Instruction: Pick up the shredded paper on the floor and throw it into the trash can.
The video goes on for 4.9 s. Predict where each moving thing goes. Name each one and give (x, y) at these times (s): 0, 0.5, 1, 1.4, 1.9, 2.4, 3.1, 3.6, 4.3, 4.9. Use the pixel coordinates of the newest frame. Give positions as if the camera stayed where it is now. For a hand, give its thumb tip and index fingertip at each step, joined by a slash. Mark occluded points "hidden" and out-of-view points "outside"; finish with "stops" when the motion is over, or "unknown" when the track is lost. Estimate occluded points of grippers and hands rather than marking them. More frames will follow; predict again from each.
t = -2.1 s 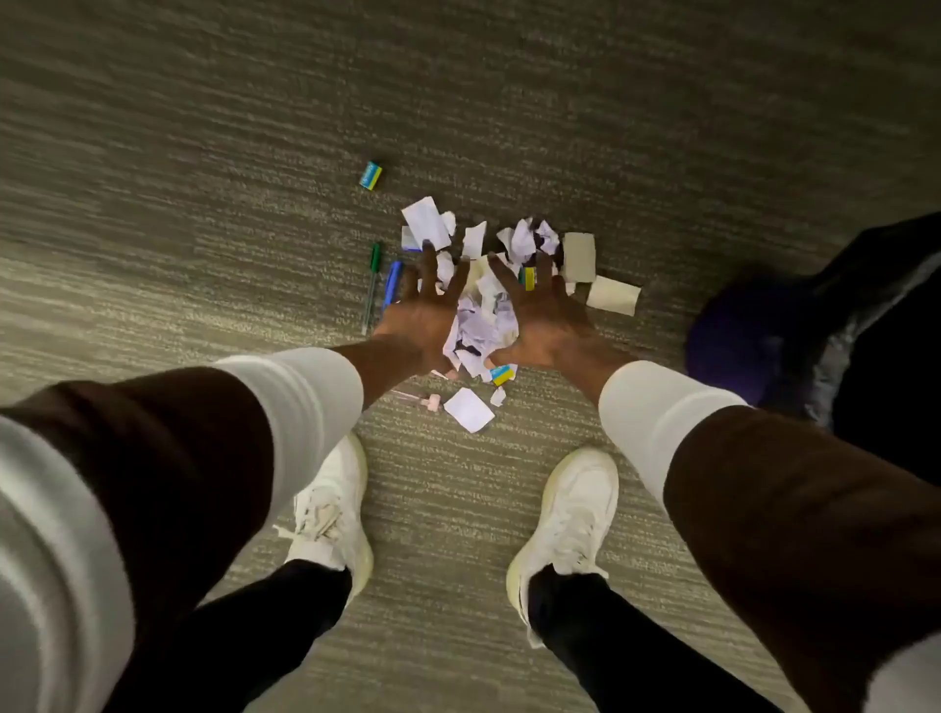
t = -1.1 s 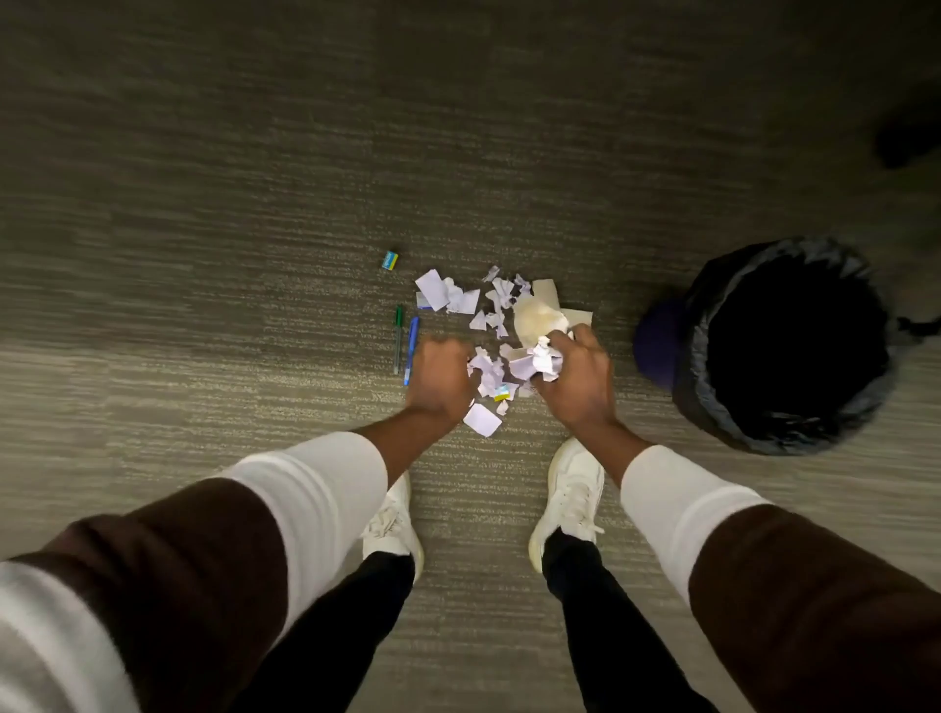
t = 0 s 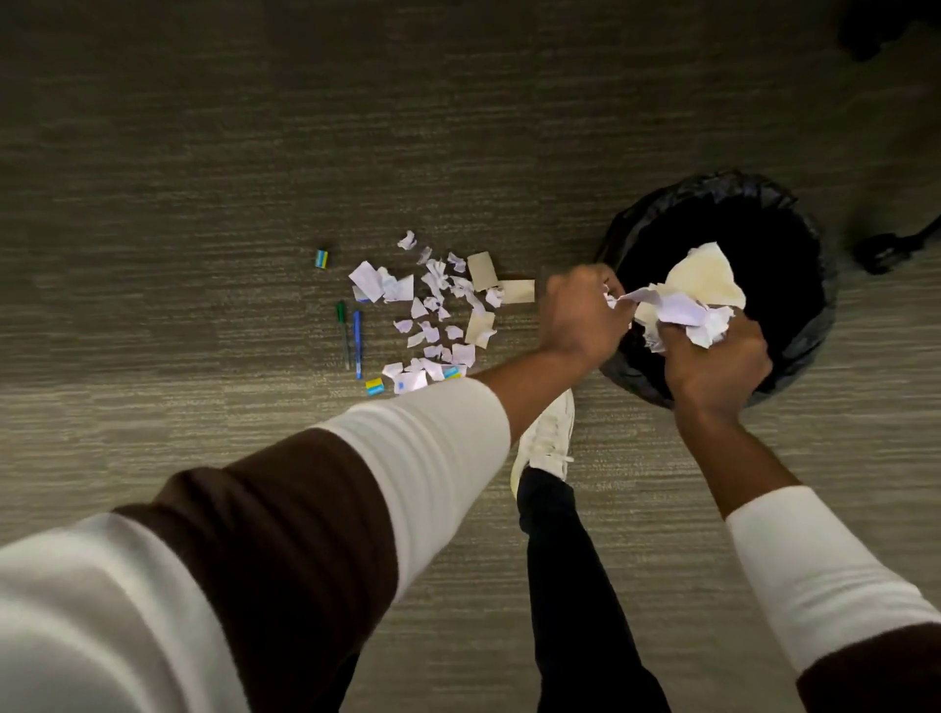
bunch of torn paper scraps: (444, 301) (444, 301) (444, 301) (440, 321) (437, 332) (461, 330) (595, 323) (656, 304) (647, 327) hidden
left hand: (627, 300)/(616, 301) (698, 306)/(677, 295) (460, 357)/(415, 353) (457, 384)/(405, 356) (444, 384)/(417, 362) (413, 361)/(418, 352) (547, 326)/(539, 314) (649, 287)/(634, 293) (476, 384)/(469, 394) (443, 406)/(425, 387)
right hand: (667, 314)/(696, 313) (710, 313)/(738, 304) (451, 294)/(480, 261) (433, 305)/(477, 254) (432, 337)/(419, 296) (466, 322)/(459, 319) (601, 343)/(597, 329) (660, 342)/(678, 308) (664, 347)/(668, 326) (475, 363)/(484, 331)

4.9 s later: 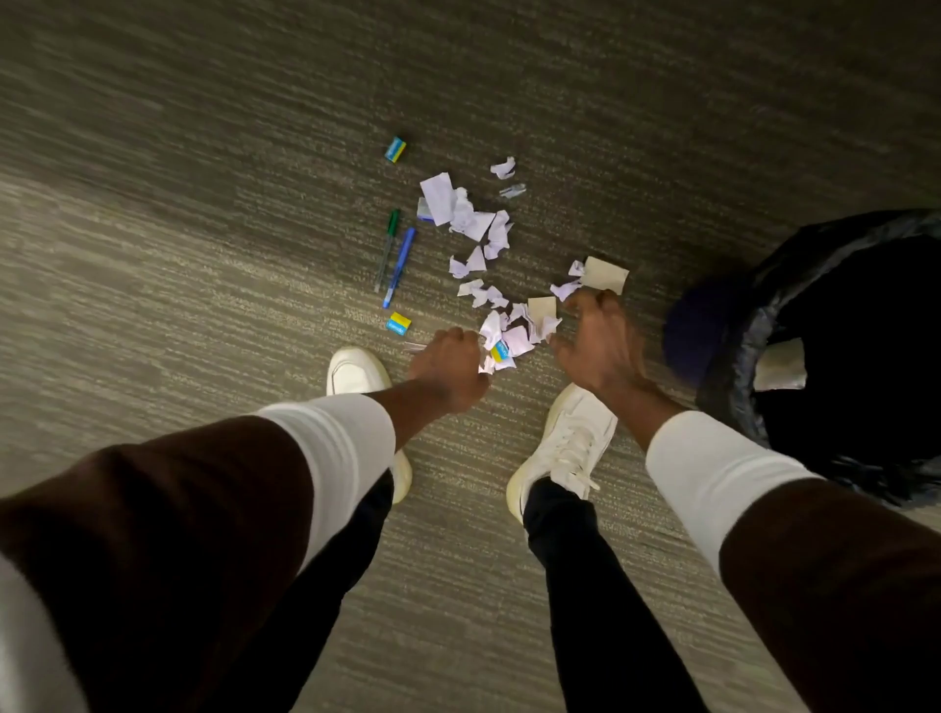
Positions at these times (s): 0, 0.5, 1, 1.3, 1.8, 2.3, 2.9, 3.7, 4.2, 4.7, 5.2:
bunch of torn paper scraps: (518, 329) (521, 327) (503, 339) (499, 339) (546, 337) (759, 376) (897, 370) hidden hidden hidden hidden
bunch of paper and card scraps: (465, 218) (465, 218) (465, 218) (465, 218) (465, 218) (465, 218) (465, 218) (465, 218) (489, 248) (496, 257) (487, 272)
left hand: (485, 375)/(468, 345) (501, 386)/(498, 323) (470, 340)/(487, 322) (461, 352)/(475, 333) (480, 357)/(485, 348) (690, 334)/(689, 327) (906, 372)/(876, 362) (476, 268)/(441, 240) (494, 249)/(458, 187) (477, 247)/(492, 223) (466, 267)/(469, 259)
right hand: (548, 339)/(571, 306) (524, 342)/(565, 266) (504, 365)/(498, 307) (517, 351)/(504, 325) (542, 352)/(550, 337) (741, 386)/(776, 371) (904, 391)/(914, 382) (518, 312)/(580, 310) (466, 302)/(537, 296) (466, 290)/(516, 255) (485, 296)/(498, 285)

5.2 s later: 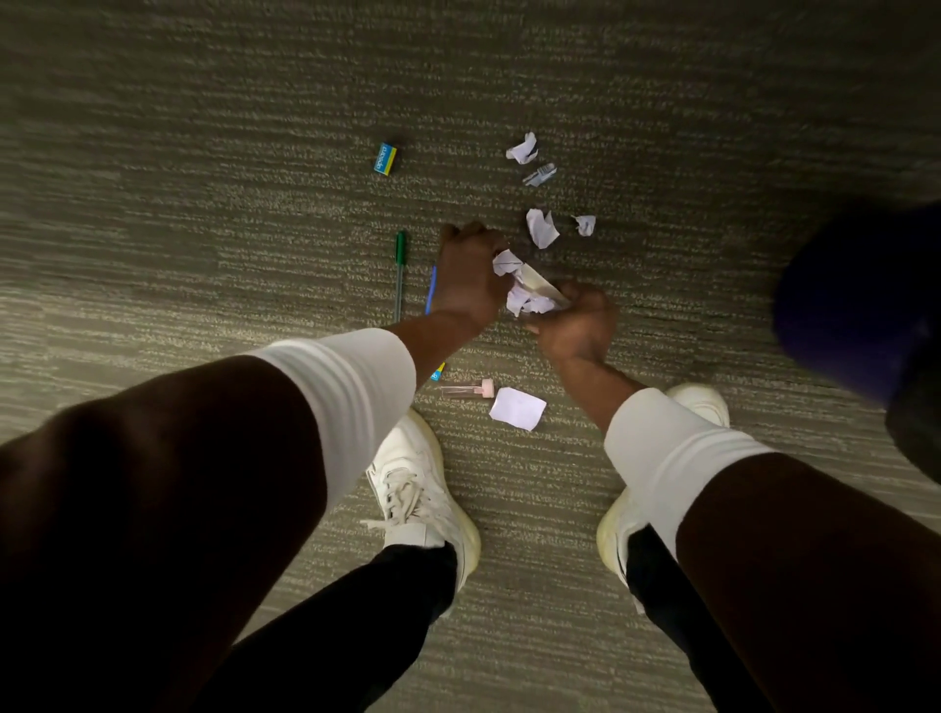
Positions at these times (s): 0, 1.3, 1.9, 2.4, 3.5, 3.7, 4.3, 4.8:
bunch of paper and card scraps: (526, 285) outside outside hidden hidden hidden hidden hidden
small crumpled paper scraps: hidden (519, 264) (519, 264) (519, 264) (519, 264) (522, 257) (496, 302) (587, 322)
left hand: (499, 284)/(501, 274) outside (896, 409)/(885, 438) (533, 447)/(531, 404) (492, 358)/(504, 334) (462, 342)/(475, 314) (458, 343)/(480, 309) (517, 365)/(528, 348)
right hand: (529, 315)/(543, 297) outside outside (699, 389)/(705, 372) (596, 253)/(607, 242) (534, 261)/(573, 212) (509, 309)/(497, 295) (596, 325)/(594, 315)

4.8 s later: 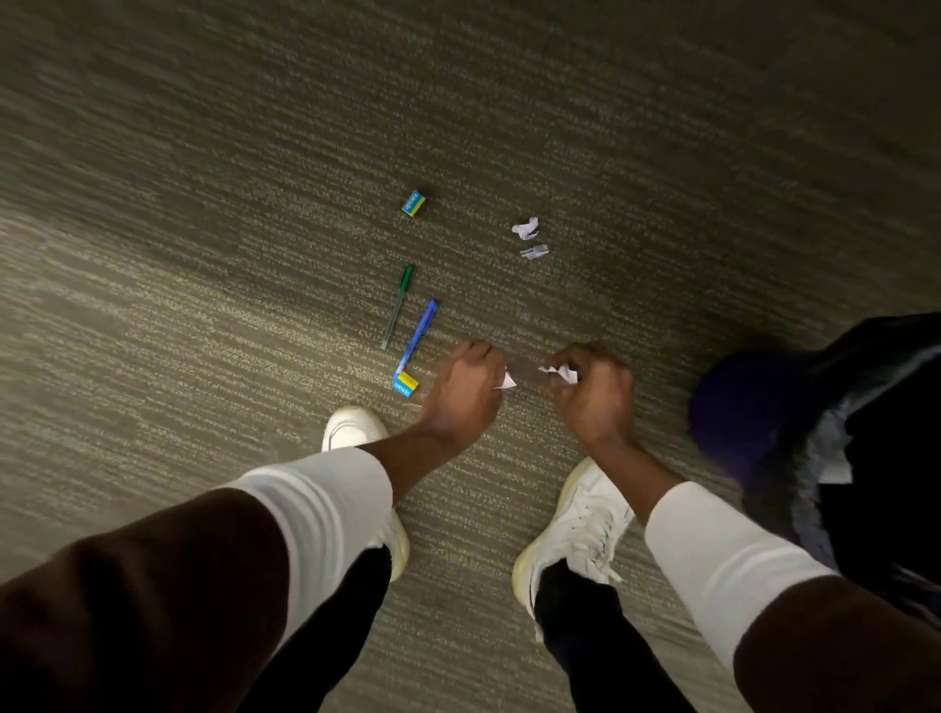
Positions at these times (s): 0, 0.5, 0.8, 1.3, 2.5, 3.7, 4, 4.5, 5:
small crumpled paper scraps: (547, 376) (900, 512) outside outside hidden hidden hidden hidden hidden
blue and yellow eraser wrapper: (406, 384) (406, 384) (406, 384) (406, 384) hidden (649, 403) (918, 477) hidden hidden
small white paper wad: hidden (526, 380) (526, 380) (526, 380) (504, 375) (697, 459) outside hidden hidden
left hand: (484, 398)/(497, 386) (771, 468)/(784, 462) outside outside (410, 382)/(439, 360) (634, 418)/(647, 394) (897, 494)/(911, 459) (775, 394)/(750, 395) (494, 257)/(483, 258)
right hand: (553, 381)/(553, 373) (866, 504)/(886, 498) outside outside (507, 378)/(505, 362) (678, 465)/(686, 451) (939, 543)/outside (843, 453)/(846, 435) (564, 295)/(562, 271)

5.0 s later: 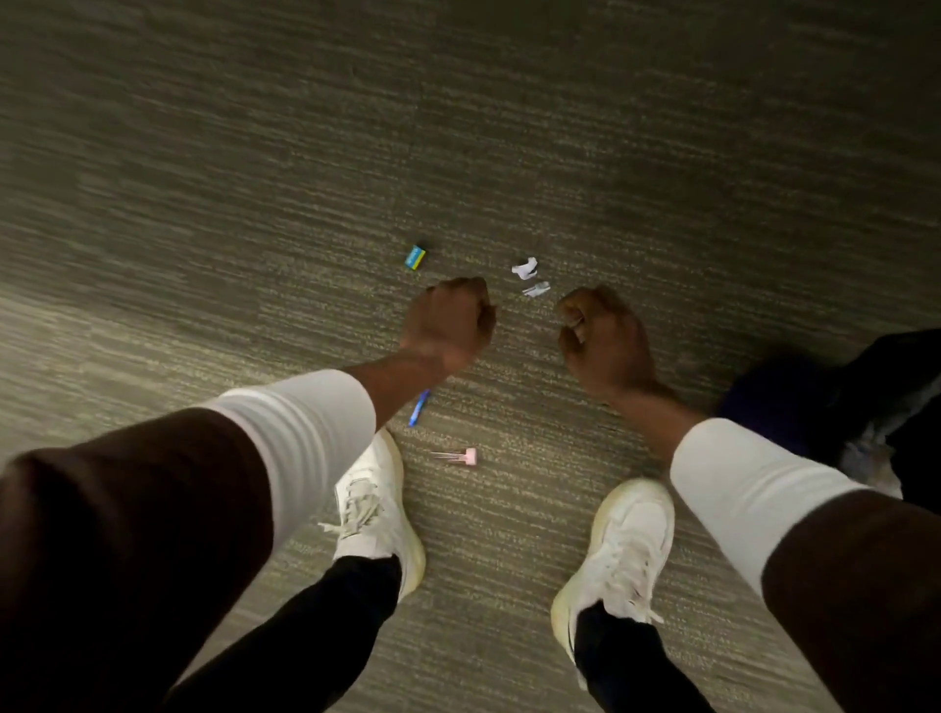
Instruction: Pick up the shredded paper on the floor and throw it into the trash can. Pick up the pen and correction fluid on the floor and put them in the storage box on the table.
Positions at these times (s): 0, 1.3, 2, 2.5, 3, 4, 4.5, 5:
green and blue pens: (419, 407) (419, 407) (419, 407) (419, 407) (419, 407) (419, 345) (416, 337) (425, 334)
pink-capped correction fluid bottle: (457, 457) (457, 457) (457, 457) (457, 457) (459, 455) (463, 450) (486, 445) (499, 447)
blue and yellow eraser wrapper: (415, 257) (508, 346) (919, 482) (919, 484) hidden hidden hidden hidden
crumpled white paper scrap: (525, 268) (566, 390) outside hidden hidden hidden hidden hidden
left hand: (492, 308)/(483, 309) (516, 344)/(508, 346) (938, 486)/(907, 475) (925, 498)/(890, 504) (538, 436)/(522, 439) (420, 365)/(411, 358) (413, 356)/(394, 345) (423, 354)/(401, 350)
right hand: (566, 337)/(561, 313) (566, 398)/(553, 383) outside outside (570, 525)/(571, 527) (452, 444)/(477, 440) (469, 443)/(496, 433) (483, 445)/(510, 432)

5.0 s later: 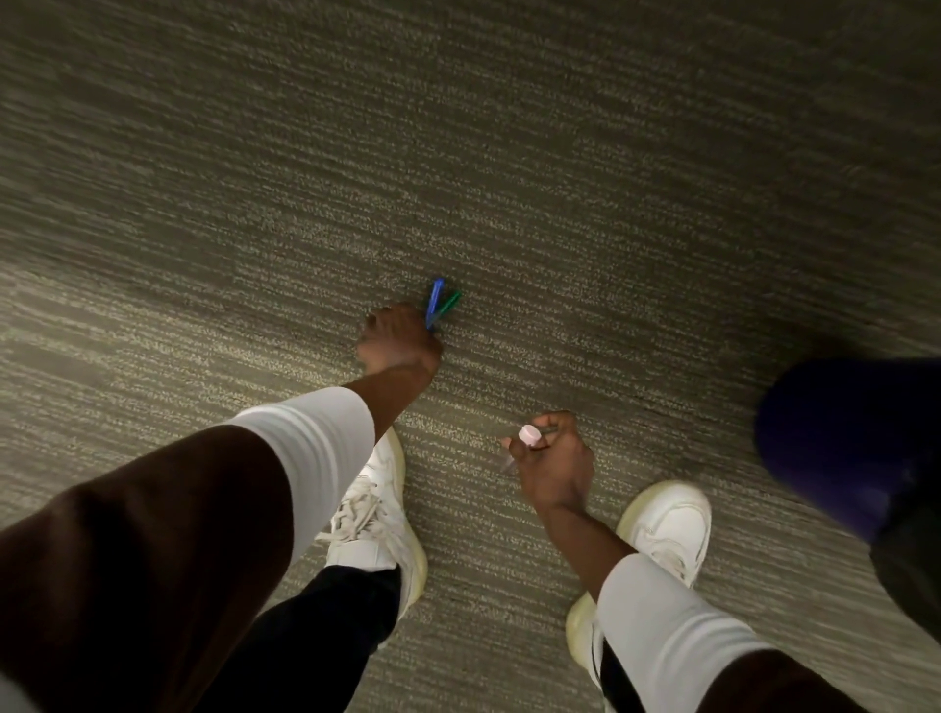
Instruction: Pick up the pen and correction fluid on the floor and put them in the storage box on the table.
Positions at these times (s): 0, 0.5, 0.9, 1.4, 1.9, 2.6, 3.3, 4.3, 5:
green and blue pens: (438, 309) (431, 305) (483, 331) (632, 364) hidden hidden hidden hidden hidden
pink-capped correction fluid bottle: (523, 442) (532, 450) (594, 453) outside hidden hidden hidden hidden hidden
left hand: (435, 332)/(408, 327) (429, 333)/(407, 321) (475, 365)/(464, 372) (690, 466)/(665, 509) unknown
right hand: (504, 439)/(534, 426) (515, 450)/(540, 434) (561, 455)/(600, 433) outside unknown

